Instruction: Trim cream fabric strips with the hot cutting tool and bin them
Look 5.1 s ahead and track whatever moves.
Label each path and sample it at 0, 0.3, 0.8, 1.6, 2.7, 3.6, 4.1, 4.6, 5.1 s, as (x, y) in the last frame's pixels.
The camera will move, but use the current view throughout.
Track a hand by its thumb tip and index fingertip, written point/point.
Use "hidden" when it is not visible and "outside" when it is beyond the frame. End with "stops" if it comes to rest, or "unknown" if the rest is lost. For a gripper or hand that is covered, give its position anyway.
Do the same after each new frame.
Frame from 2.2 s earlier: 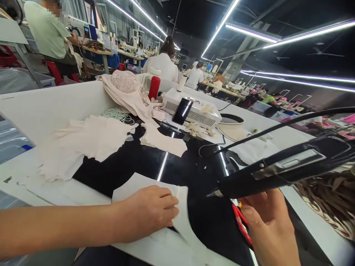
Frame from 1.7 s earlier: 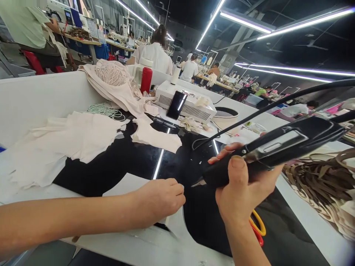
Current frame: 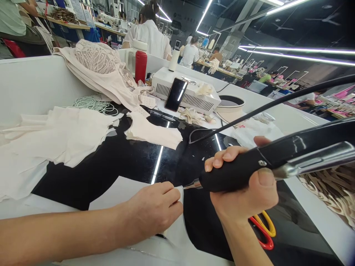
black hot cutting tool: (276, 160) (275, 155) (270, 151) (267, 153) (267, 154) (267, 157) (265, 156) (262, 156) (316, 193)
left hand: (169, 199)/(168, 213) (169, 199)/(168, 213) (169, 198)/(168, 213) (169, 200)/(168, 213) (170, 200)/(169, 212) (167, 199)/(168, 214) (171, 199)/(174, 207) (169, 199)/(172, 208) unknown
right hand: (252, 162)/(255, 142) (249, 157)/(253, 139) (255, 151)/(246, 140) (249, 160)/(243, 140) (250, 160)/(243, 142) (242, 160)/(242, 144) (239, 163)/(239, 145) (231, 160)/(235, 144) (290, 195)/(281, 166)

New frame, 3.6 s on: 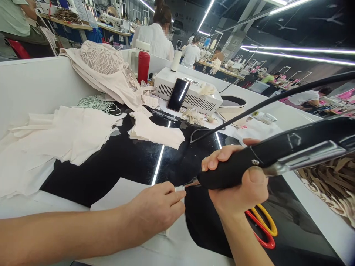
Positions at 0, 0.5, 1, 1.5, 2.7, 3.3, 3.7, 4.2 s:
black hot cutting tool: (271, 157) (269, 156) (266, 155) (319, 192) (333, 212) (330, 217) (332, 217) (321, 219)
cream fabric piece with seam: (150, 218) (147, 217) (146, 218) hidden (136, 191) (137, 190) (137, 188) (140, 188)
left hand: (169, 197)/(170, 212) (173, 197)/(176, 206) (172, 198)/(174, 206) unknown
right hand: (246, 160)/(245, 143) (243, 162)/(242, 144) (235, 159)/(238, 143) (293, 193)/(285, 165) (304, 217)/(295, 182) (310, 222)/(298, 186) (302, 220)/(297, 187) (309, 227)/(301, 189)

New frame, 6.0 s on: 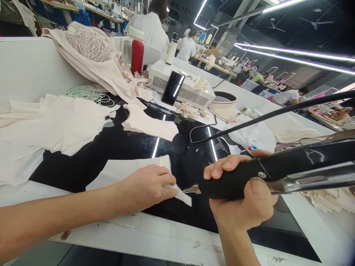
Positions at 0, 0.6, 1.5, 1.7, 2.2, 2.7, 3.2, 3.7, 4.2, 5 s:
black hot cutting tool: (275, 172) (275, 174) (274, 187) (276, 186) (287, 169) (260, 158) (244, 147) (242, 146) stops
cream fabric piece with seam: (135, 181) (134, 179) (133, 178) (134, 178) (145, 183) (151, 189) (147, 189) stops
left hand: (167, 187)/(174, 194) (166, 186)/(173, 192) (166, 184)/(173, 191) (168, 186)/(174, 190) (160, 172)/(161, 176) (165, 177)/(163, 174) (162, 186)/(166, 172) (162, 186)/(165, 172) (163, 188)/(165, 173) (161, 187)/(174, 162)
right hand: (252, 172)/(257, 155) (257, 175)/(260, 158) (264, 188)/(267, 166) (258, 183)/(264, 163) (261, 166)/(265, 153) (235, 156)/(240, 144) (227, 146)/(230, 135) (229, 144)/(230, 136) (226, 143)/(228, 135) (221, 144)/(225, 136)

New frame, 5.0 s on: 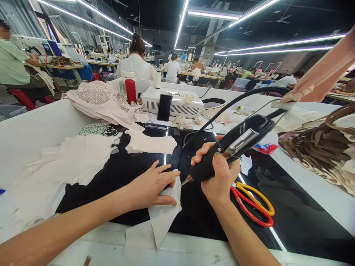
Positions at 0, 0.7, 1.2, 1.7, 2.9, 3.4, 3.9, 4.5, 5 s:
black hot cutting tool: (231, 149) (230, 147) (227, 145) (231, 148) (236, 157) (236, 156) (234, 156) (237, 159) (239, 158)
left hand: (175, 206)/(182, 177) (180, 208)/(182, 187) (179, 205)/(182, 187) (179, 208)/(184, 187) (176, 205)/(180, 183) (175, 204)/(179, 195) (175, 205)/(178, 196) (175, 205)/(178, 196) (172, 203)/(171, 200)
right hand: (213, 151)/(217, 142) (214, 150)/(219, 139) (211, 148)/(217, 139) (211, 153)/(218, 141) (217, 162)/(220, 148) (216, 162)/(219, 148) (214, 161)/(218, 147) (216, 167)/(219, 151) (214, 165)/(220, 149)

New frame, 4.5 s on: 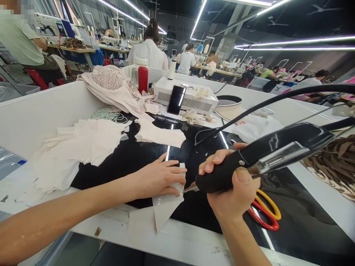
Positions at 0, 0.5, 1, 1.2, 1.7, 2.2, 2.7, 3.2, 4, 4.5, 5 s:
black hot cutting tool: (258, 157) (262, 155) (280, 152) (284, 159) (278, 170) (260, 177) (234, 139) (232, 139) (241, 143) (260, 152) (259, 151)
cream fabric piece with seam: (162, 204) (164, 205) (163, 192) (165, 191) (166, 193) (166, 198) (167, 197) (167, 198) (167, 197) (165, 196) (163, 195)
left hand: (178, 195)/(182, 187) (176, 192)/(175, 190) (165, 190)/(172, 195) (162, 184)/(170, 190) (168, 176)/(179, 179) (168, 182)/(177, 184) (170, 183)/(179, 186) (170, 184)/(179, 185) (169, 184)/(178, 187) (174, 189)/(183, 193) (173, 193)/(178, 196)
right hand: (234, 162)/(237, 147) (232, 160)/(238, 146) (227, 159)/(240, 146) (231, 167)/(240, 151) (242, 177)/(250, 158) (245, 177)/(251, 158) (213, 142)/(224, 131) (213, 142)/(225, 131) (215, 147)/(228, 137) (232, 154)/(242, 142) (224, 155)/(233, 143)

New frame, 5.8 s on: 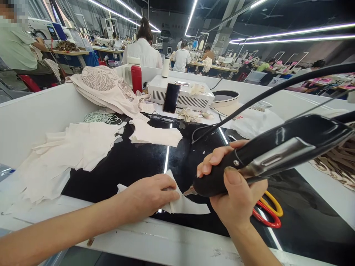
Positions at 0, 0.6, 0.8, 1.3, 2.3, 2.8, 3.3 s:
black hot cutting tool: (263, 155) (279, 174) (277, 176) (281, 173) (275, 168) hidden hidden
cream fabric piece with seam: (160, 198) (151, 195) (148, 193) (149, 195) (154, 197) (159, 188) (160, 158)
left hand: (166, 195)/(178, 198) (173, 197)/(184, 203) (177, 201)/(184, 208) (173, 203)/(185, 208) (175, 208)/(185, 212) (187, 190)/(177, 197) (161, 128)/(165, 125)
right hand: (222, 163)/(233, 147) (247, 176)/(256, 158) (244, 180)/(255, 161) (247, 177)/(256, 158) (232, 166)/(243, 153) unknown

